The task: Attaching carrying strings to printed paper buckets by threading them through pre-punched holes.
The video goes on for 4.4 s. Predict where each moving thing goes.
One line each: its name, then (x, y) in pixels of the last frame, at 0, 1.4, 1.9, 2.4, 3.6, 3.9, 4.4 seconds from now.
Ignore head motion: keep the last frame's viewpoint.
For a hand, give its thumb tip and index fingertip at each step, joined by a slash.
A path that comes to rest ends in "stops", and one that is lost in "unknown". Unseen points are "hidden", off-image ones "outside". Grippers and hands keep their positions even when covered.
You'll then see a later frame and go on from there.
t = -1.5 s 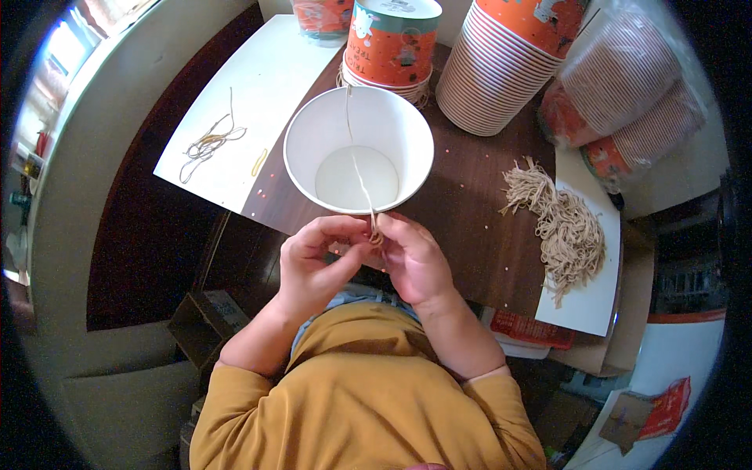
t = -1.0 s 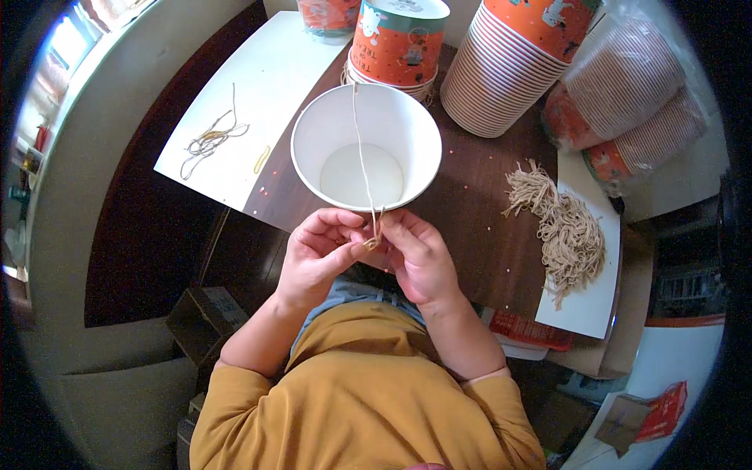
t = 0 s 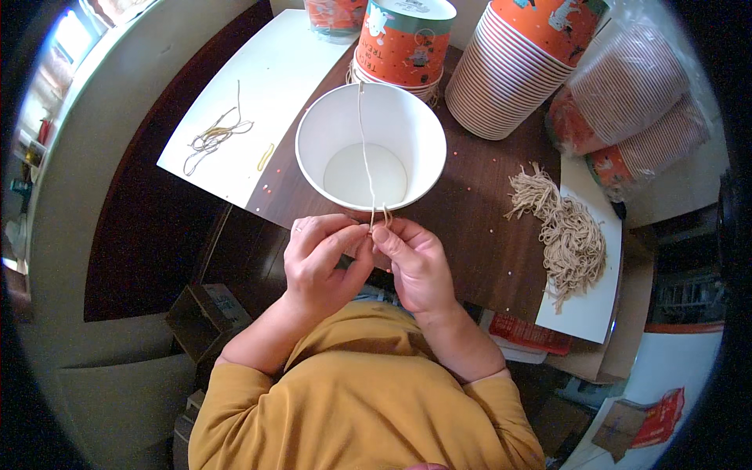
beige twine string: (369, 179) (368, 175) (339, 169) (335, 164) (336, 154) stops
left hand: (362, 240)/(364, 231) (382, 246)/(385, 222) (356, 228)/(356, 216) (349, 208)/(360, 208) (354, 215)/(359, 214) (348, 215)/(350, 212) (351, 211)/(354, 211)
right hand: (385, 228)/(372, 228) (398, 223)/(386, 226) (394, 222)/(402, 207) (383, 217)/(393, 210) (375, 222)/(370, 207) (390, 222)/(396, 209) (367, 215)/(373, 204)

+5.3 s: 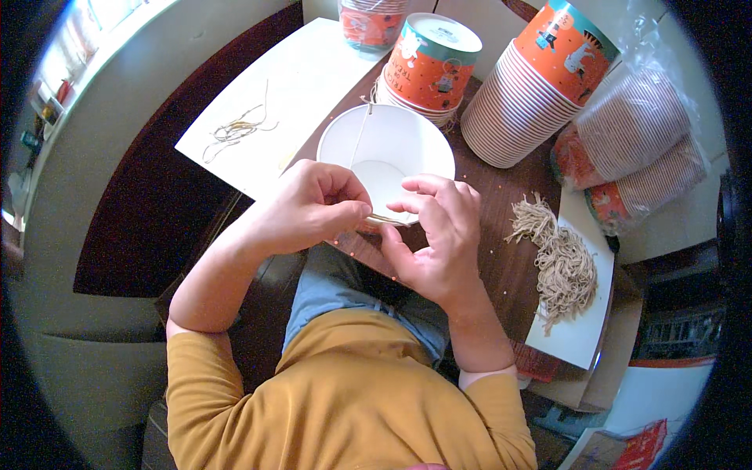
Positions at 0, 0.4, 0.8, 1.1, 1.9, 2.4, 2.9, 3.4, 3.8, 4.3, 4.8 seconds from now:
orange printed paper bucket: (385, 156) (387, 155) (386, 156) (383, 161) (386, 179) (391, 187) (395, 177) (398, 174) (384, 172) (366, 214) (385, 186)
beige twine string: (355, 156) (355, 157) (353, 158) (350, 159) (381, 204) (367, 208) (315, 181) (315, 185) (319, 198) (409, 186) (411, 225)
left hand: (367, 211)/(364, 215) (370, 207)/(366, 215) (362, 217)/(363, 221) (364, 221)/(365, 225) (375, 207)/(397, 172) (354, 191)/(374, 165) (287, 169)/(300, 150) (290, 169)/(296, 155) (295, 180)/(301, 169) (396, 159)/(417, 125) (369, 198)/(367, 174)
right hand: (391, 226)/(401, 211) (382, 222)/(389, 213) (390, 222)/(400, 217) (400, 227)/(411, 222) (384, 221)/(390, 214) (410, 254)/(417, 250) (413, 249)/(417, 245) (415, 247)/(423, 232) (441, 196)/(458, 169) (396, 236)/(399, 216) (410, 213)/(411, 218)

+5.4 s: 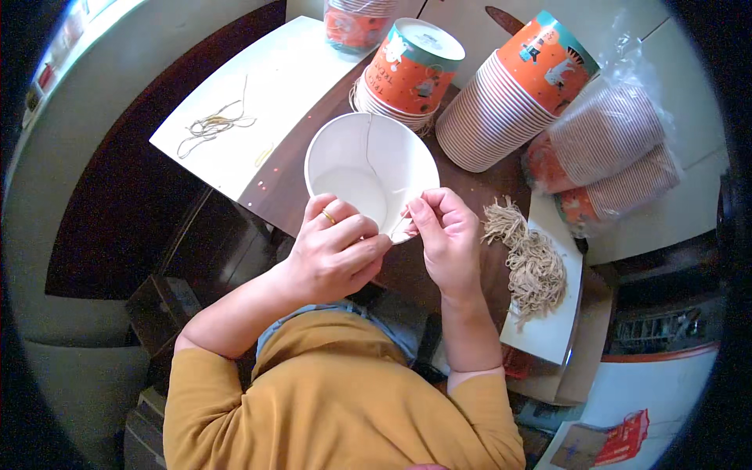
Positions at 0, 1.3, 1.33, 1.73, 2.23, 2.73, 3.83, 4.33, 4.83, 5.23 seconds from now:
orange printed paper bucket: (371, 176) (459, 60) (463, 44) (449, 10) (421, 62) (428, 68) (413, 69) stops
orange printed paper bucket: (546, 63) (546, 63) (546, 63) (546, 63) (546, 63) (543, 63) (412, 197) (430, 215) (441, 227) (441, 227)
beige twine string: (381, 186) (431, 171) (425, 151) (391, 145) (369, 141) (389, 143) stops
beige twine string: hidden hidden hidden hidden hidden hidden hidden hidden (565, 198) (494, 251)
left hand: (374, 252)/(384, 243) (301, 79)/(326, 56) (309, 41)/(338, 28) (389, 15)/outside (449, 38)/outside (446, 81)/(455, 44) (397, 267)/(401, 259) (410, 279)/(433, 265) (498, 246)/(506, 214) (465, 236)/(467, 226)
right hand: (413, 199)/(408, 208) (496, 141)/(478, 107) (495, 125)/(472, 90) (426, 52)/(415, 25) (404, 123)/(395, 103) (564, 50)/(578, 45) (492, 241)/(492, 239) (521, 247)/(529, 251) (571, 221)/(561, 219) (506, 236)/(496, 235)

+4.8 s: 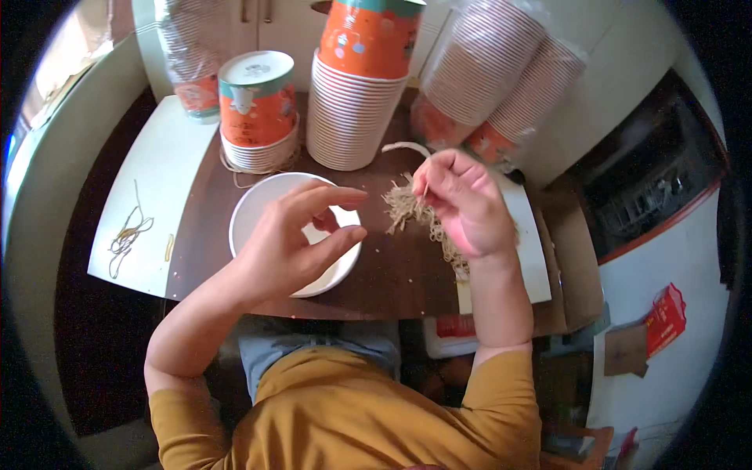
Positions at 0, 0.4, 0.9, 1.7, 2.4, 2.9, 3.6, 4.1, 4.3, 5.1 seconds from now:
orange printed paper bucket: (296, 235) (296, 235) (296, 235) (287, 255) (341, 262) (336, 274) (337, 276) (325, 273) (325, 275) (327, 237)
beige twine string: (417, 149) (361, 242) (341, 251) (331, 216) (321, 211) (372, 220) (361, 227) (297, 232) (302, 218) (272, 227)
left hand: (360, 235)/(360, 198) (319, 241)/(326, 229) (283, 206)/(282, 198) (252, 201)/(246, 202) (279, 257)/(283, 237) (264, 267)/(269, 250) (267, 275)/(266, 262) (227, 265)/(233, 265) (230, 244)/(236, 242) (268, 241)/(269, 231)
right hand: (437, 169)/(425, 173) (366, 222)/(359, 225) (292, 212)/(289, 199) (321, 216)/(324, 212) (330, 208)/(332, 201) (295, 253)/(299, 256) (279, 261)/(283, 266) (368, 207)/(374, 209) (354, 175)/(355, 181) (270, 221)/(275, 213)

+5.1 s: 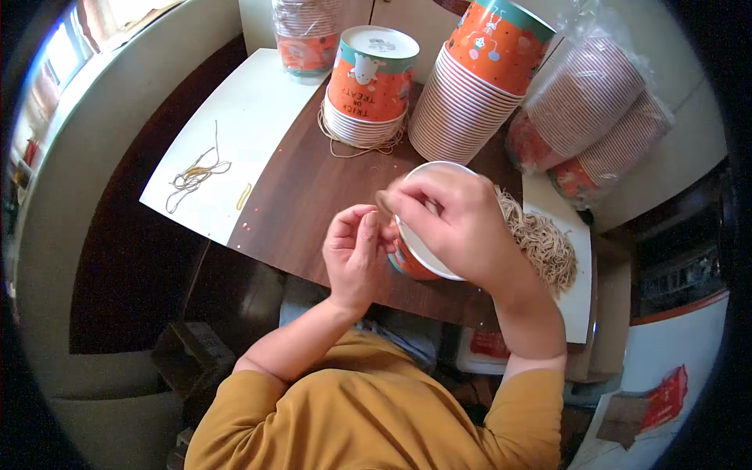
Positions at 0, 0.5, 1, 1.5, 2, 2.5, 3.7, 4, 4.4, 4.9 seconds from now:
orange printed paper bucket: (430, 229) (447, 227) (446, 234) (449, 232) (448, 231) (413, 204) (356, 192) (342, 196) (339, 193) (346, 188)
beige twine string: (383, 206) (402, 284) (398, 275) (397, 272) (408, 280) (376, 284) (359, 267) (344, 274) (344, 261) (344, 260)
left hand: (369, 217)/(371, 207) (390, 284)/(401, 272) (382, 287)/(396, 278) (380, 297)/(388, 287) (383, 298)/(387, 289) (382, 272)/(372, 269) (352, 274)/(354, 265) (336, 273)/(338, 264) (336, 264)/(337, 257) (332, 257)/(332, 251)
right hand: (395, 200)/(399, 194) (392, 333)/(384, 322) (386, 338)/(392, 328) (407, 286)/(411, 275) (428, 290)/(438, 287) (399, 275)/(400, 265) (373, 254)/(360, 254) (382, 249)/(366, 253) (374, 264)/(384, 241) (367, 263)/(369, 258)

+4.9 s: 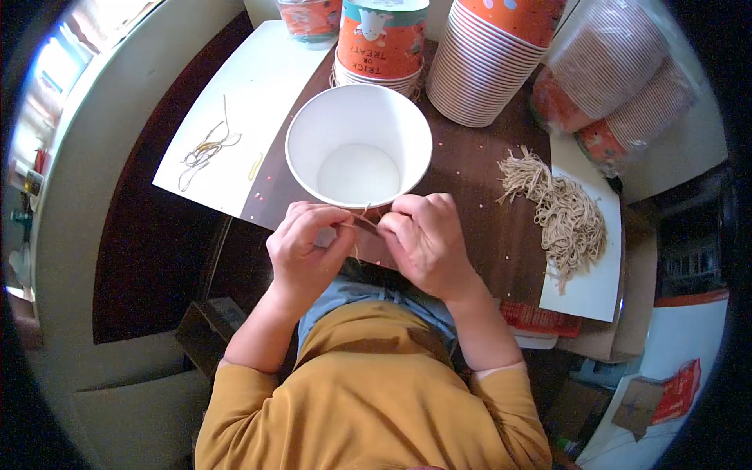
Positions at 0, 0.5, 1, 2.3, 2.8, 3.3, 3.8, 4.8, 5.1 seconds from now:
orange printed paper bucket: (358, 147) (356, 147) (357, 161) (412, 178) (412, 178) (408, 175) (406, 179) (412, 181) (428, 187)
beige twine string: (360, 226) (366, 232) (364, 257) (482, 209) (431, 153) (406, 136) (358, 137) (427, 199) (374, 168)
left hand: (347, 223)/(345, 215) (357, 243)/(356, 234) (355, 290)/(345, 282) (371, 106)/(379, 100) (383, 158)/(380, 158) (304, 102)/(306, 106) (348, 113)/(350, 105) (343, 143)/(344, 137) (353, 171)/(362, 166)
right hand: (385, 228)/(387, 222) (384, 234)/(387, 212) (378, 231)/(378, 222) (464, 146)/(459, 170) (475, 162)/(477, 178) (512, 184)/(513, 193) (451, 130)/(463, 64) (379, 155)/(381, 157) (380, 168)/(383, 173)

